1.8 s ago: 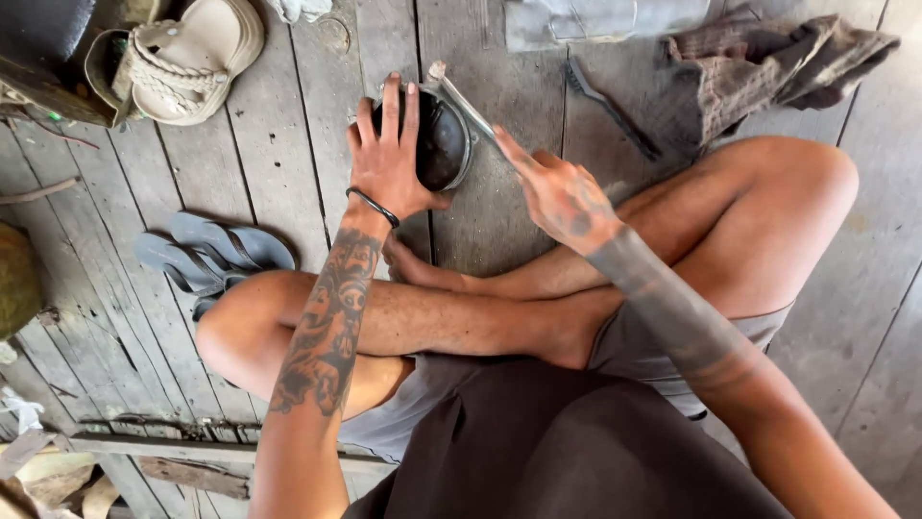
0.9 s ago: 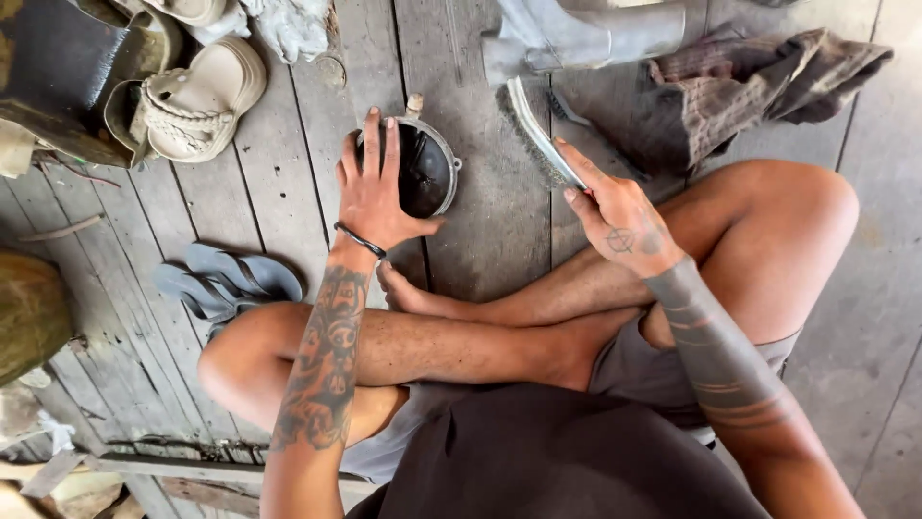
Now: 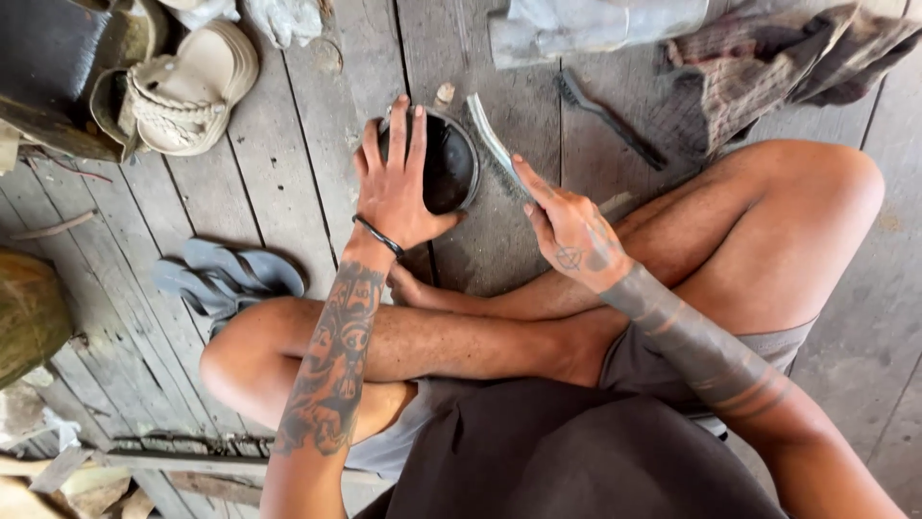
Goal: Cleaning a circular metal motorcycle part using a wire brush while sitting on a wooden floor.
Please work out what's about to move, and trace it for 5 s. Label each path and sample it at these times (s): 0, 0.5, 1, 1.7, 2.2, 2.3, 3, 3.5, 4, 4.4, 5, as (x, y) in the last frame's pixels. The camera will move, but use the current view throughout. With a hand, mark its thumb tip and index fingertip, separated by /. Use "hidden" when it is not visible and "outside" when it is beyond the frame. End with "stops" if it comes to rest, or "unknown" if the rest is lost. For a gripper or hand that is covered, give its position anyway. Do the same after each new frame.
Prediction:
round metal motorcycle cover: (432, 161) (431, 160) (433, 157) (427, 153) (430, 162) (430, 161) (431, 170) (446, 171) (440, 181) stops
red-handled wire brush: (519, 177) (522, 186) (532, 183) (491, 264) (495, 241) (508, 206) (518, 249) (498, 242) (508, 244) (539, 198) (560, 163)
left hand: (459, 217)/(418, 105) (465, 218)/(414, 110) (475, 217)/(403, 110) (423, 226)/(405, 212) (417, 232)/(402, 223) (416, 232)/(402, 223) (392, 197)/(382, 186) (399, 157)/(397, 150) (395, 155)/(396, 146) stops
right hand: (535, 210)/(519, 157) (535, 218)/(519, 167) (553, 214)/(535, 168) (510, 253)/(494, 235) (532, 235)/(498, 215) (542, 224)/(509, 200) (536, 242)/(525, 228) (524, 230)/(502, 215) (531, 224)/(515, 213) (552, 208)/(535, 199) (569, 170)/(564, 149)

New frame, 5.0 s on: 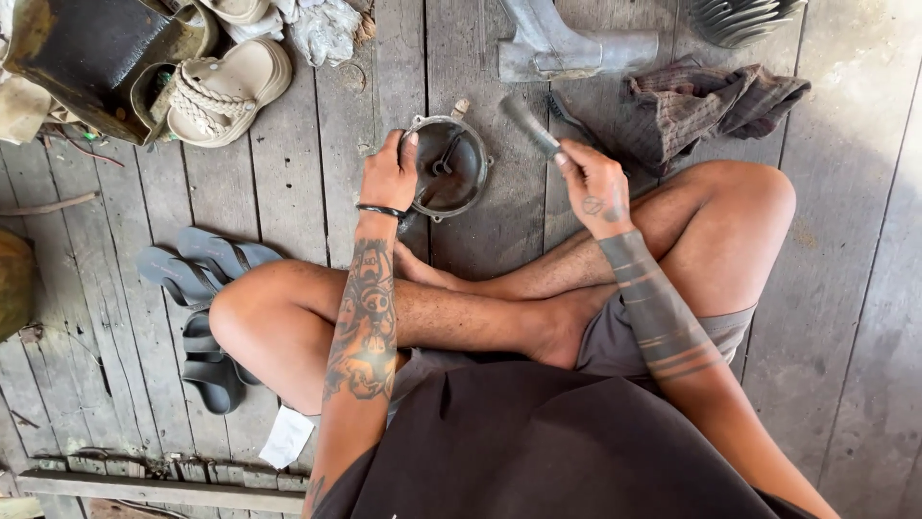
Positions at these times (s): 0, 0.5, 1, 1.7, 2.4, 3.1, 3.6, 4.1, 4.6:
round metal motorcycle cover: (445, 166) (425, 138) (440, 144) (432, 139) (424, 153) (432, 150) (427, 155) (427, 138) (437, 126)
red-handled wire brush: (552, 146) (494, 186) (486, 211) (503, 194) (542, 175) (542, 175) (534, 178) (525, 180) (469, 187)
small black brush: (588, 131) (588, 131) (588, 131) (588, 131) outside hidden hidden hidden hidden
left hand: (411, 137)/(410, 137) (422, 129)/(406, 109) (453, 156)/(435, 119) (438, 139)/(430, 104) (414, 132)/(411, 105) (424, 132)/(418, 100) (419, 140)/(416, 108) (426, 130)/(425, 99) (449, 122)/(441, 95)
right hand: (556, 161)/(553, 145) (528, 209)/(503, 177) (498, 227)/(478, 197) (514, 205)/(506, 194) outside (879, 286)/(884, 279) (547, 217)/(575, 186) (555, 215)/(567, 200) (513, 198)/(501, 180)

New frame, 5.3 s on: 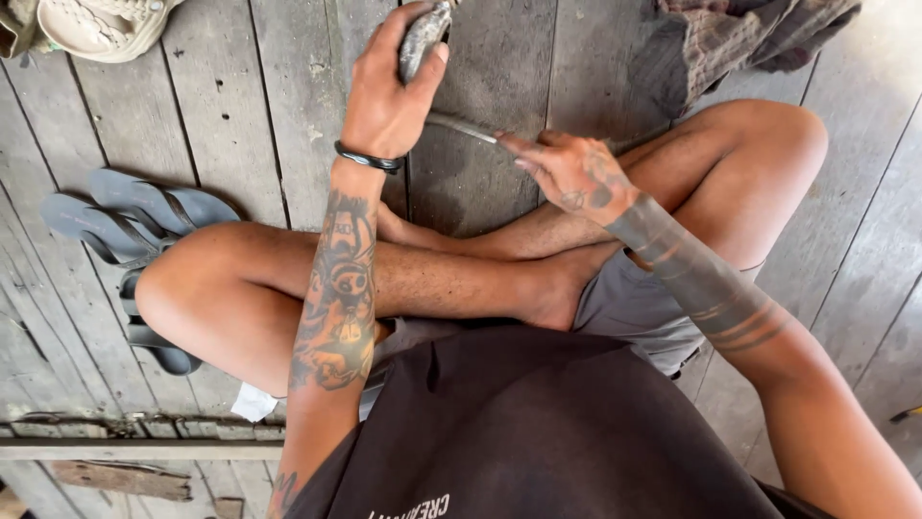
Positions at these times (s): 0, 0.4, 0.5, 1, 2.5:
red-handled wire brush: (490, 137) (495, 128) (500, 122) (507, 95) (505, 136)
right hand: (575, 180)/(563, 162) (525, 141)/(506, 122) (516, 153)/(499, 132) (531, 133)/(507, 107) (500, 162)/(480, 132)

